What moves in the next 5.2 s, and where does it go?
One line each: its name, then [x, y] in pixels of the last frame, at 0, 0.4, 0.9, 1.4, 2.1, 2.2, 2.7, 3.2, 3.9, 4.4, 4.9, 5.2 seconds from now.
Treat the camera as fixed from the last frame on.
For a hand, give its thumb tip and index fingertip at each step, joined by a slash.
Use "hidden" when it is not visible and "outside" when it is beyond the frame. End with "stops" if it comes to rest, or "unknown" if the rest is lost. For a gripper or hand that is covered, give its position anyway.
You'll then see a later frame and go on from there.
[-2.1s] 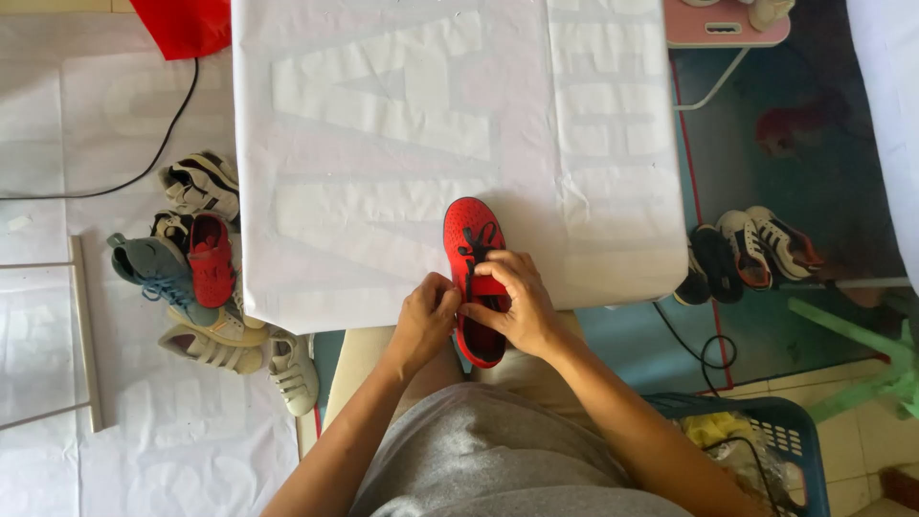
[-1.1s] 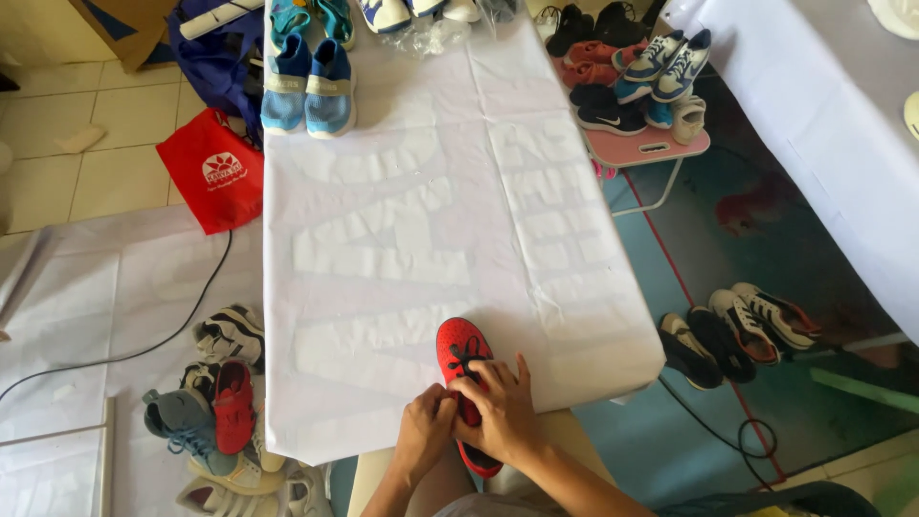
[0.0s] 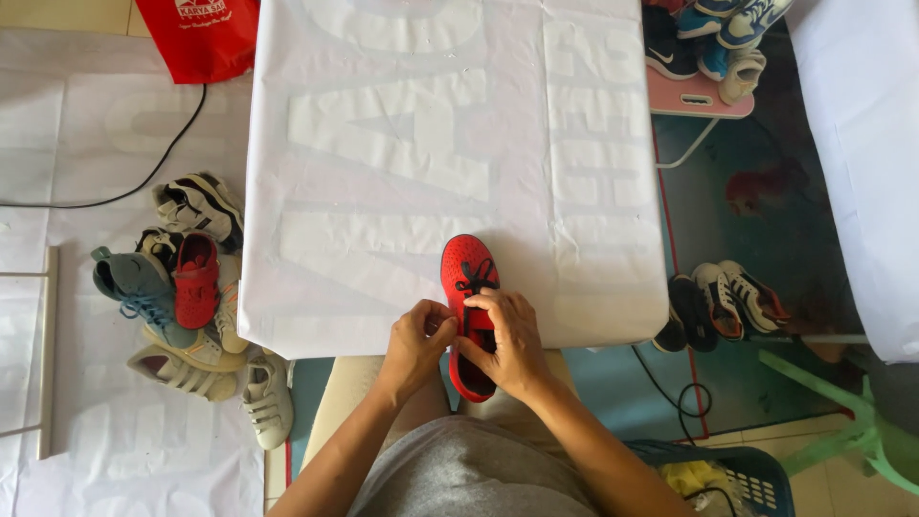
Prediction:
left hand: [454, 321]/[451, 322] [452, 320]/[451, 327] [447, 317]/[456, 329] [453, 312]/[455, 329] [449, 307]/[450, 329] [453, 311]/[452, 332] [451, 307]/[452, 330] [451, 309]/[454, 324] [451, 311]/[453, 326] [453, 308]/[454, 323] [450, 307]/[450, 324] [445, 308]/[429, 310]
right hand: [452, 339]/[468, 304] [454, 337]/[455, 300] [450, 333]/[452, 299] [451, 332]/[455, 298] [457, 333]/[456, 301] [457, 333]/[455, 300] [452, 334]/[454, 301] [417, 407]/[405, 381] [419, 410]/[406, 387] [419, 414]/[409, 377] [428, 400]/[415, 370] [427, 402]/[425, 352]

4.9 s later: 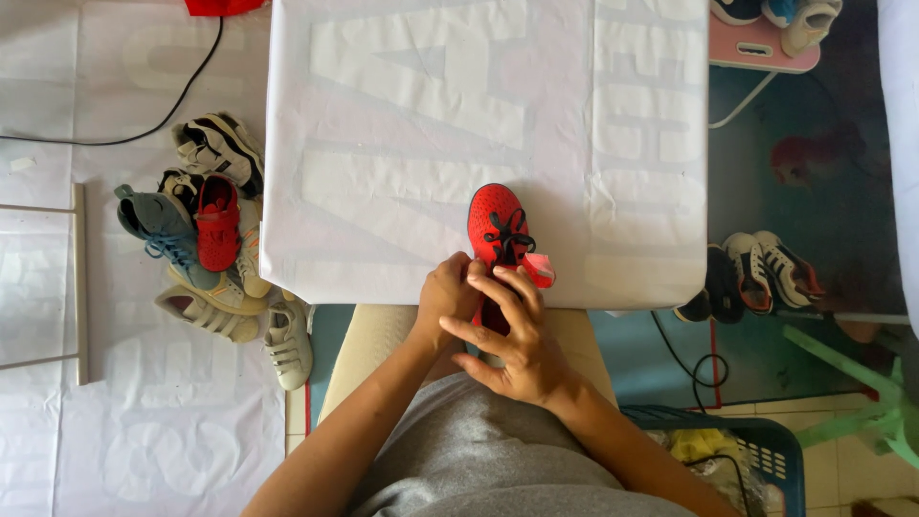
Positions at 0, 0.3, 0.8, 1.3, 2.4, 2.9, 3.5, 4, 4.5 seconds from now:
left hand: [478, 262]/[475, 280] [473, 263]/[456, 265] [487, 239]/[468, 252] [466, 242]/[473, 253] [474, 267]/[474, 284] [470, 265]/[473, 281] [466, 263]/[471, 281] [466, 262]/[472, 280] [480, 269]/[484, 284]
right hand: [454, 355]/[443, 324] [454, 356]/[455, 305] [444, 377]/[433, 343] [505, 298]/[555, 249] [543, 290]/[517, 262] [524, 265]/[547, 267] [527, 270]/[542, 264] [538, 282]/[543, 268] [550, 253]/[562, 246]

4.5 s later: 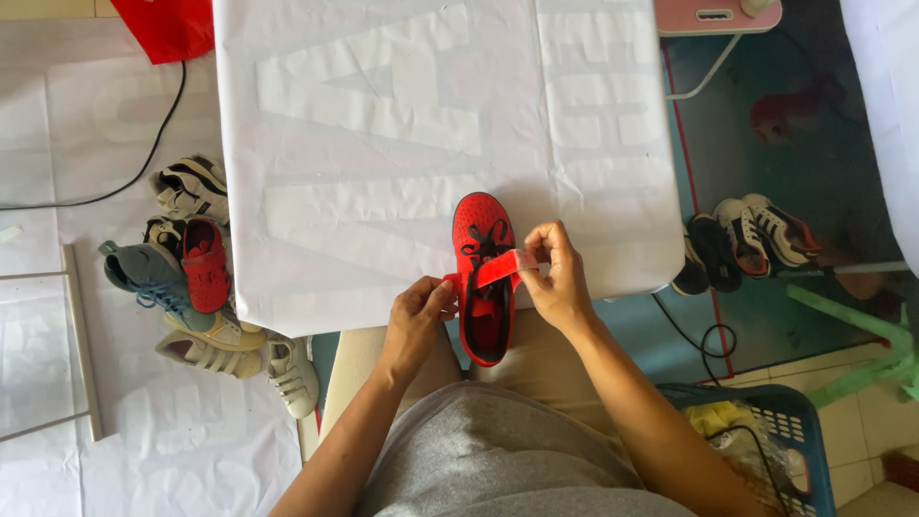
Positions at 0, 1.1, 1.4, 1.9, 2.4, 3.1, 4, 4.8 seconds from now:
left hand: [451, 281]/[459, 295] [431, 282]/[444, 294] [428, 281]/[443, 294] [436, 280]/[441, 287] [438, 288]/[445, 289] [416, 282]/[416, 287] [429, 285]/[431, 275] [439, 283]/[442, 274]
right hand: [519, 255]/[529, 247] [493, 290]/[509, 255] [494, 290]/[508, 257] [495, 287]/[512, 258] [505, 293]/[519, 255] [501, 291]/[513, 256] [499, 287]/[513, 253] [500, 267]/[500, 258]

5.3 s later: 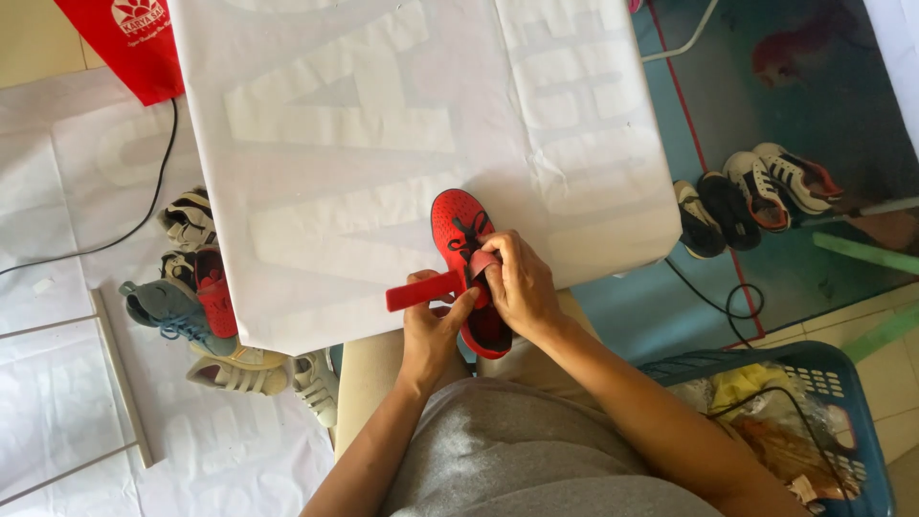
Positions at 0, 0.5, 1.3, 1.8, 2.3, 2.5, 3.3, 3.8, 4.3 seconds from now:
red child's sneaker with black laces and velcro strap: [471, 271] [466, 272] [455, 273] [456, 270] [451, 270] [447, 271] [437, 256] [446, 242] [452, 243]
left hand: [475, 290]/[445, 278] [454, 292]/[435, 275] [427, 280]/[433, 260] [439, 304]/[440, 274] [455, 317]/[449, 284] [472, 312]/[451, 263] [457, 274]/[454, 253] [452, 249]/[461, 237] [453, 250]/[464, 239]
right hand: [493, 259]/[488, 252] [482, 264]/[482, 252] [462, 288]/[476, 258] [481, 260]/[477, 252] [459, 276]/[452, 235] [433, 270]/[419, 222] [442, 225]/[443, 192] [454, 227]/[459, 203] [462, 226]/[463, 206]

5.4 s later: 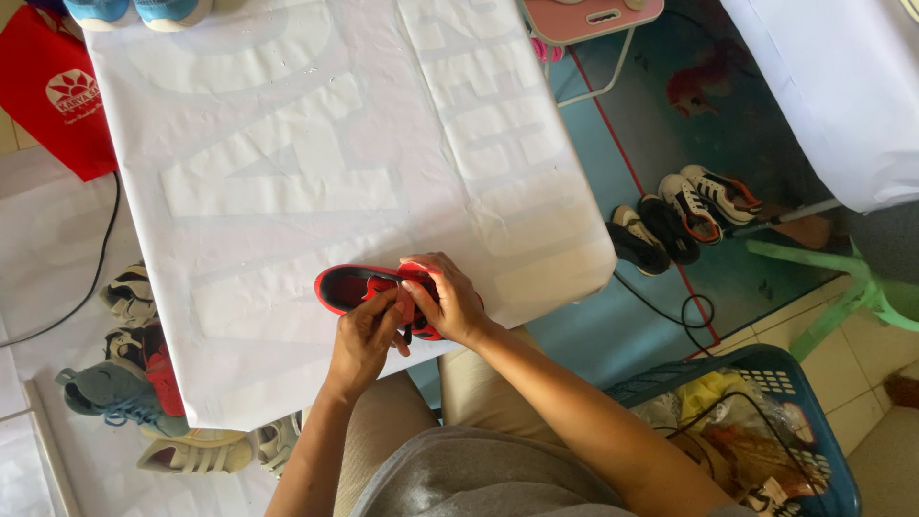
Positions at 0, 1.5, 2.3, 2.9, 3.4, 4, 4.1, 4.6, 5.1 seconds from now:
left hand: [399, 306]/[410, 295] [400, 306]/[409, 294] [398, 306]/[408, 295] [400, 307]/[409, 297] [400, 308]/[408, 294] [406, 328]/[405, 298] stops

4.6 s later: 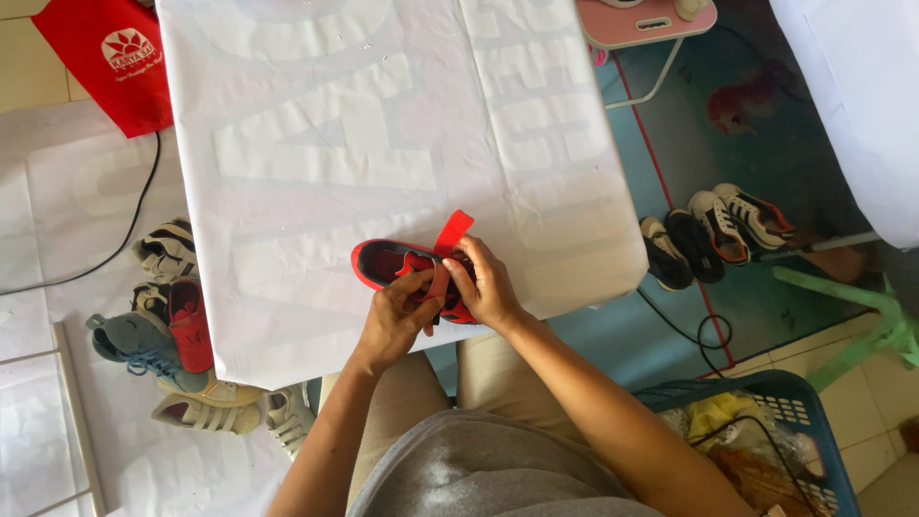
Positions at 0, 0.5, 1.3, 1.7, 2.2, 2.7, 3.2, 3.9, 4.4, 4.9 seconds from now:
left hand: [438, 302]/[442, 277] [439, 303]/[441, 277] [440, 287]/[442, 292] [442, 288]/[445, 297] [445, 301]/[439, 301] [444, 297]/[440, 294] [441, 298]/[441, 297] [427, 302]/[439, 290] [437, 304]/[439, 291] [433, 293]/[434, 285]
right hand: [445, 259]/[445, 247] [445, 259]/[444, 244] [442, 263]/[445, 250] [442, 262]/[445, 252] [441, 262]/[448, 254] [443, 265]/[435, 256] [445, 269]/[432, 253] [452, 263]/[428, 256] [447, 262]/[438, 246] [468, 244]/[456, 236]

